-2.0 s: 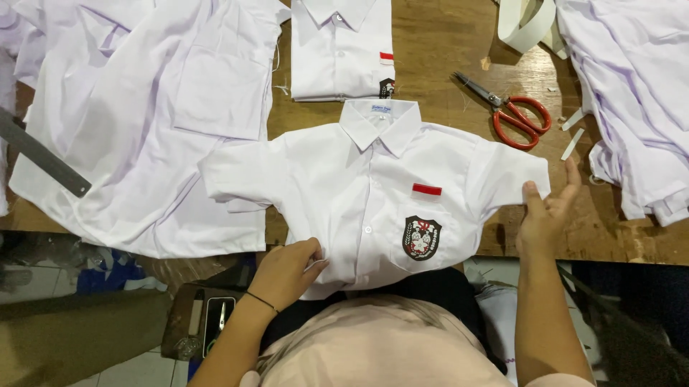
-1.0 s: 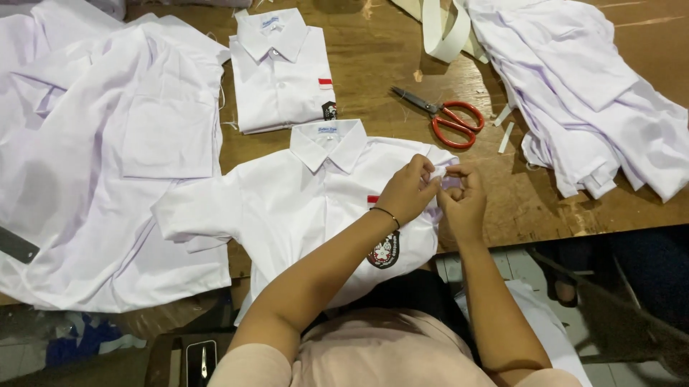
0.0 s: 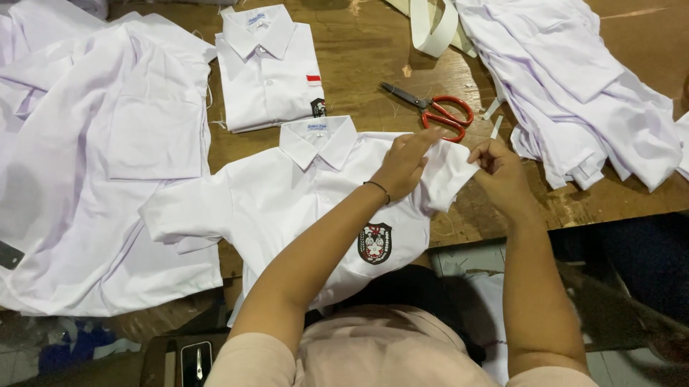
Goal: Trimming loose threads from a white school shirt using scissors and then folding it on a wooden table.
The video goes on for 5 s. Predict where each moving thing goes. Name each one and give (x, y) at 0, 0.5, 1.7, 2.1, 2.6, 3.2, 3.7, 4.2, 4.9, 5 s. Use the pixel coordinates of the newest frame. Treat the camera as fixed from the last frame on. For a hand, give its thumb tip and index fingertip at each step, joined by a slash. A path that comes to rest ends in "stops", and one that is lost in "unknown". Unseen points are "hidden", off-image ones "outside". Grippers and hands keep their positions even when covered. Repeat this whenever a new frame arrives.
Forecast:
white school shirt with badge: (312, 210) (313, 211) (307, 226) (305, 223) (305, 223) (300, 220) (301, 219) (291, 228) stops
left hand: (424, 157)/(447, 134) (449, 151)/(453, 144) (409, 226)/(409, 203) (407, 227)/(410, 204) (407, 227)/(409, 206) (406, 225)/(408, 203) (408, 225)/(409, 203) (348, 192)/(361, 186) (260, 141)/(255, 135) (248, 134)/(244, 128)
right hand: (466, 167)/(472, 160) (471, 173)/(476, 157) (367, 159)/(365, 154) (376, 139)/(379, 136) (375, 154)/(375, 150) (354, 165)/(353, 175) (368, 134)/(367, 148) (378, 146)/(364, 152) (414, 120)/(417, 119) (408, 122)/(412, 120)

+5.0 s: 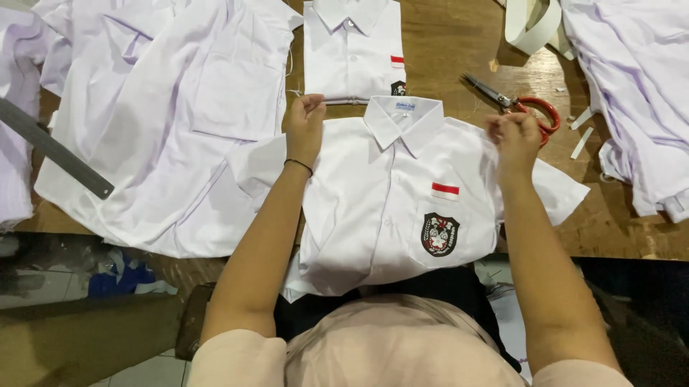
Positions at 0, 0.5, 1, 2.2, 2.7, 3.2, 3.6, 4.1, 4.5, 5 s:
white school shirt with badge: (392, 200) (395, 204) (402, 209) hidden (424, 189) (413, 165) (430, 180) (436, 198) (469, 219) (494, 228)
left hand: (327, 107)/(323, 100) (324, 132)/(316, 123) (332, 140)/(327, 124) outside (305, 84)/(311, 70) (323, 197)/(338, 188) (319, 245)/(313, 218) (319, 270)/(290, 262) (300, 248)/(283, 225) (272, 236)/(268, 225)
right hand: (494, 119)/(499, 116) (473, 146)/(484, 134) (491, 130)/(495, 127) outside (299, 251)/(297, 241) (305, 255)/(301, 240) (528, 206)/(540, 196) (547, 201)/(560, 199) (560, 215)/(550, 214) (575, 226)/(593, 191)

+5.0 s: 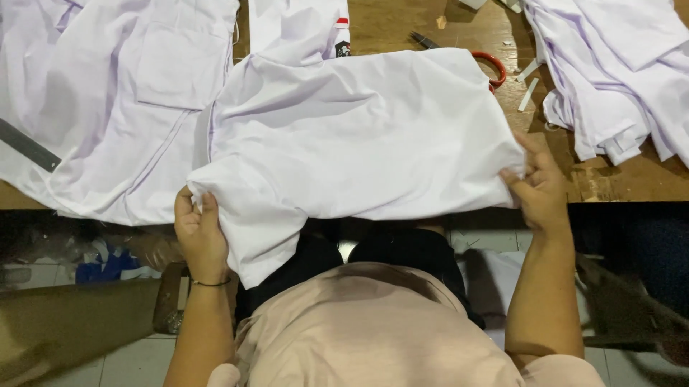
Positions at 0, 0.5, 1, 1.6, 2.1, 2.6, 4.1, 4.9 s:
white school shirt with badge: (357, 142) (361, 147) (357, 147) (360, 156) (359, 147) (358, 153) (360, 160) (364, 159)
left hand: (204, 193)/(203, 185) (225, 218)/(205, 208) (226, 229)/(219, 212) (256, 69)/(245, 68) (238, 61)/(239, 65) (216, 61)/(224, 54) (358, 106)/(351, 87) (342, 75)/(344, 83)
right hand: (504, 170)/(520, 134) (519, 167)/(528, 146) (507, 133)/(506, 125) (433, 71)/(431, 59) (467, 45)/(472, 42) (458, 49)/(458, 64) (448, 117)/(444, 94) (452, 67)/(450, 62)

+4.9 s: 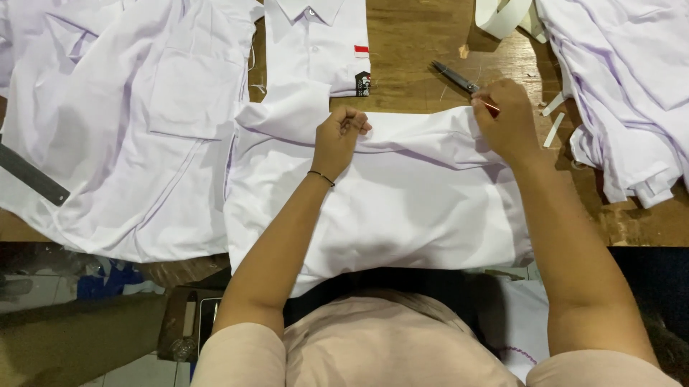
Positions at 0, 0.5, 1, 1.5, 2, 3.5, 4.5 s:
white school shirt with badge: (382, 196) (378, 197) (381, 197) (383, 198) (368, 191) (372, 197) (383, 178)
left hand: (363, 114)/(364, 121) (371, 73)/(379, 79) (432, 139)/(436, 124) (447, 142)/(448, 131) (427, 197)/(437, 199) (321, 171)/(329, 159) (228, 87)/(224, 100)
right hand: (476, 104)/(475, 99) (448, 143)/(449, 130) (454, 131)/(455, 130) (463, 111)/(465, 110) (439, 70)/(439, 44) (400, 145)/(404, 131) (542, 103)/(571, 73)

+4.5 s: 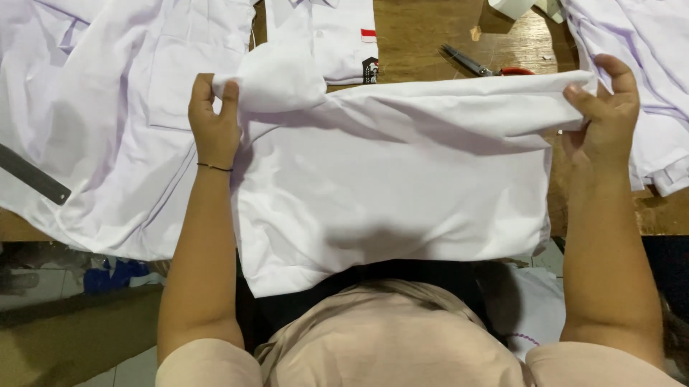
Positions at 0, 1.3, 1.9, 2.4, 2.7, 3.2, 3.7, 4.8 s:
left hand: (231, 82)/(227, 95) (233, 73)/(226, 92) (265, 111)/(263, 78) (271, 168)/(277, 143) (273, 167)/(278, 143) (295, 177)/(304, 167) (312, 170)/(309, 172) (300, 192)/(306, 169)
right hand: (563, 94)/(595, 62) (547, 56)/(547, 50) (435, 83)/(449, 67) (387, 151)/(399, 124) (353, 176)/(353, 145) (399, 150)/(397, 139) (415, 160)/(414, 149) (431, 63)/(423, 45)

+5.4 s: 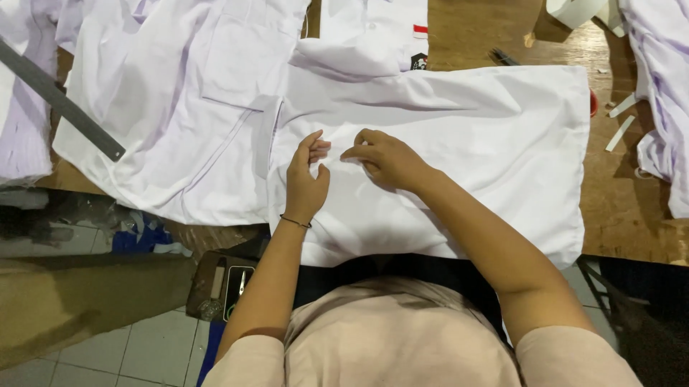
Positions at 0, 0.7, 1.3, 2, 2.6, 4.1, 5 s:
left hand: (321, 169)/(321, 135) (324, 164)/(327, 140) (324, 164)/(329, 144) (324, 164)/(333, 151) (325, 165)/(334, 153) (329, 165)/(340, 158) (327, 164)/(339, 156)
right hand: (365, 161)/(349, 159) (386, 124)/(388, 123) (440, 86)/(439, 74) (363, 204)/(368, 201) (380, 180)/(383, 179) (366, 208)/(371, 207) (486, 55)/(492, 46)

